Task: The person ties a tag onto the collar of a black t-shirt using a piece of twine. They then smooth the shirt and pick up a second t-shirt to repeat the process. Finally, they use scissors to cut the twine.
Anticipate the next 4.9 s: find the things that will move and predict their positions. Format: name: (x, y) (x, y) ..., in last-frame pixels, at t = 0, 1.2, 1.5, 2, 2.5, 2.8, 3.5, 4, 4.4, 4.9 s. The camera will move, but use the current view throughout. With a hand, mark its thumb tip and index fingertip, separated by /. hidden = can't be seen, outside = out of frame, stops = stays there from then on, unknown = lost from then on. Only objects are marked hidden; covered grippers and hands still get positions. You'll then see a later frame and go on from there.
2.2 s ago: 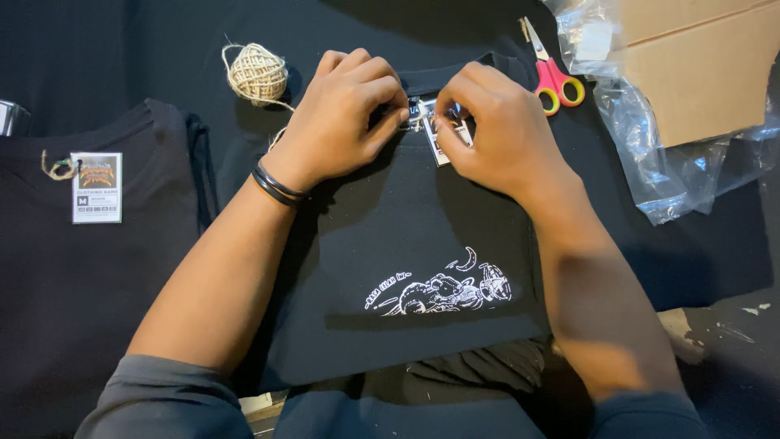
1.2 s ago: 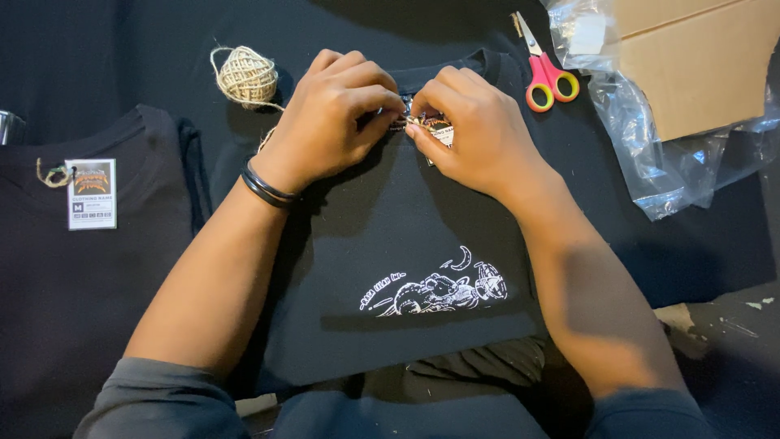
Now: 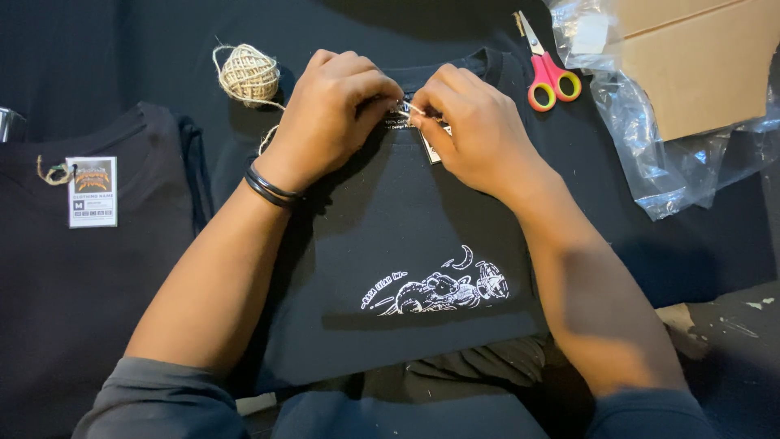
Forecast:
short piece of twine: (411, 110) (408, 103) (402, 95) (406, 106) (414, 107) (411, 107) (413, 110) (411, 114) (411, 110) (413, 106)
left hand: (393, 99)/(395, 102) (393, 96)/(397, 92) (386, 82)/(396, 74) (393, 99)/(401, 91) (399, 102)/(412, 94) (391, 109)/(411, 92) (400, 109)/(398, 111) (405, 112)/(401, 113) (410, 122)/(397, 115) (404, 107)/(396, 111)

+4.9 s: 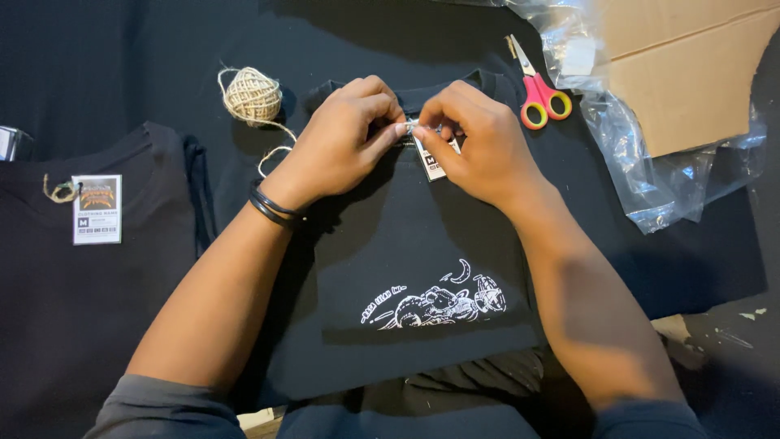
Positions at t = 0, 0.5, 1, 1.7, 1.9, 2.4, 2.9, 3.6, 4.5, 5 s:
right hand: (420, 127)/(429, 131) (407, 128)/(419, 129) (412, 127)/(421, 134) (423, 121)/(420, 125) (423, 116)/(422, 115) (420, 124)/(420, 122) (421, 130)/(422, 131) stops

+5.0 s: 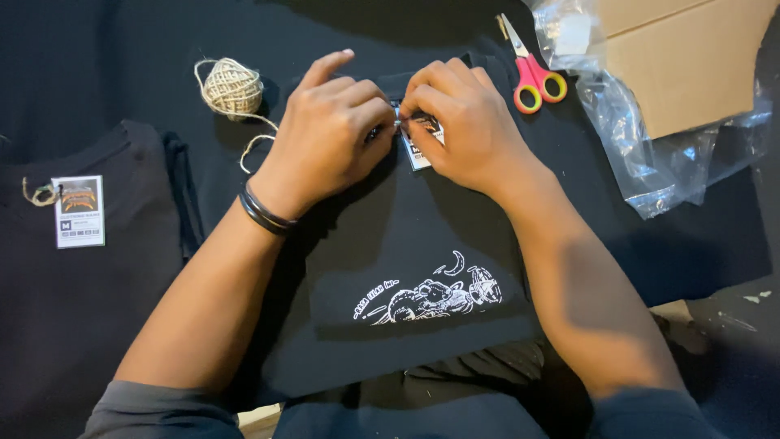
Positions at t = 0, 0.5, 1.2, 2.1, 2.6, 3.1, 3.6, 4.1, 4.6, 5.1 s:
left hand: (391, 116)/(380, 124) (379, 127)/(378, 129) (380, 122)/(373, 130) (392, 120)/(388, 125) (393, 119)/(389, 122) (390, 117)/(388, 118) (394, 113)/(391, 118) (392, 114)/(390, 115) (389, 107)/(386, 117) (385, 105)/(383, 115)
right hand: (415, 122)/(412, 117) (412, 120)/(418, 120) (418, 118)/(412, 124) (409, 105)/(401, 106) (406, 109)/(405, 113) (404, 103)/(410, 113) (405, 133)/(415, 106) (399, 125)/(415, 111) (396, 115)/(409, 116) (402, 124)/(413, 121)

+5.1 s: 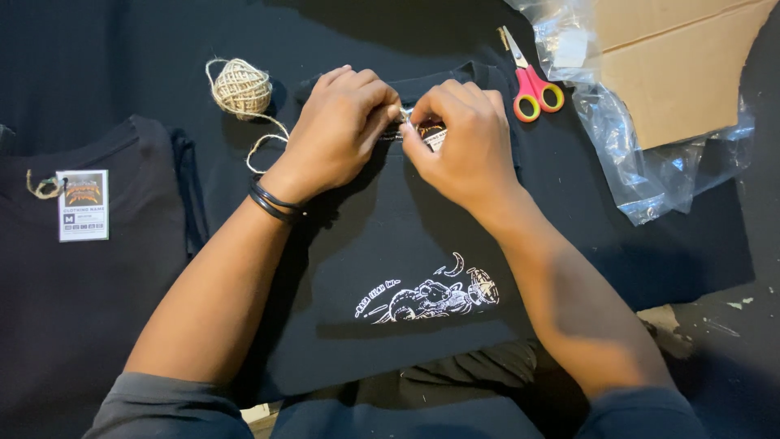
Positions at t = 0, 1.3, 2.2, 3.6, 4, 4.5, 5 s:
left hand: (393, 109)/(391, 118) (392, 124)/(389, 124) (399, 128)/(389, 125) (410, 125)/(404, 115) (362, 79)/(369, 66) (391, 99)/(386, 72) (449, 141)/(486, 110)
right hand: (409, 128)/(419, 125) (419, 114)/(416, 120) (424, 114)/(427, 110) (419, 119)/(411, 116) (450, 94)/(437, 88) (516, 18)/(512, 37) (375, 298)/(340, 246)

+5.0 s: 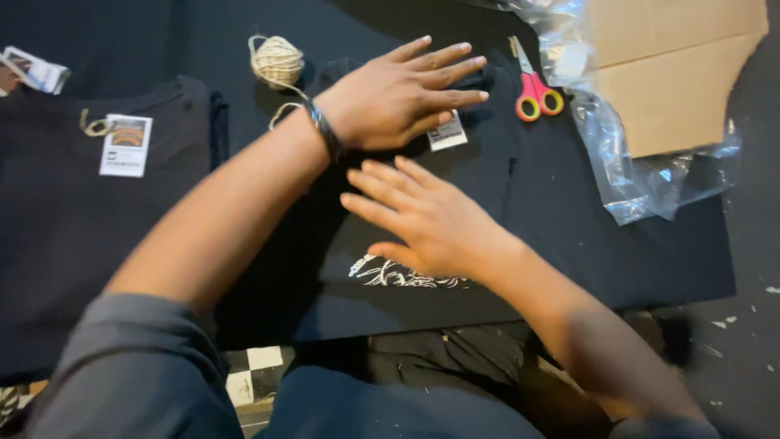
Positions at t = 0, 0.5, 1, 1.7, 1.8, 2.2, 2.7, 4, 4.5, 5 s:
left hand: (451, 121)/(487, 99) (453, 122)/(488, 105) (452, 124)/(485, 108) (442, 171)/(449, 122) (442, 171)/(450, 120) (444, 173)/(448, 124) (369, 185)/(329, 121) (356, 170)/(304, 130) (368, 152)/(344, 137) (361, 161)/(348, 120)
right hand: (369, 252)/(344, 199) (357, 221)/(339, 167) (449, 226)/(419, 194) (523, 200)/(588, 154) (448, 256)/(450, 199) (516, 171)/(558, 134) (413, 149)/(409, 96) (502, 154)/(531, 126) (487, 166)/(510, 151) (477, 174)/(500, 137)

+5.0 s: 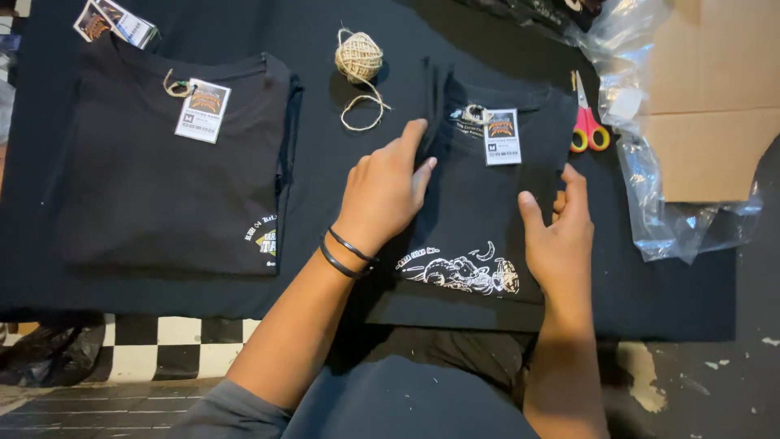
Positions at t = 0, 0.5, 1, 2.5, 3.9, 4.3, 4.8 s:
black t-shirt with white moon drawing: (478, 195) (351, 190) (194, 173) (189, 151) stops
white printed hang tag: (501, 137) (372, 118) (200, 103) (214, 106) stops
short piece of twine: (475, 115) (325, 95) (155, 87) hidden (185, 77) stops
black t-shirt with face print: hidden hidden hidden hidden outside outside (481, 188)
left hand: (428, 167)/(422, 127) (241, 181)/(231, 139) (96, 182)/(63, 163) (195, 118)/(176, 67) (496, 13)/outside outside (415, 299)/(391, 326)
right hand: (528, 196)/(556, 165) (414, 203)/(451, 148) (264, 189)/(290, 135) (241, 121)/(248, 56) outside (600, 14)/(591, 3) (532, 306)/(526, 279)

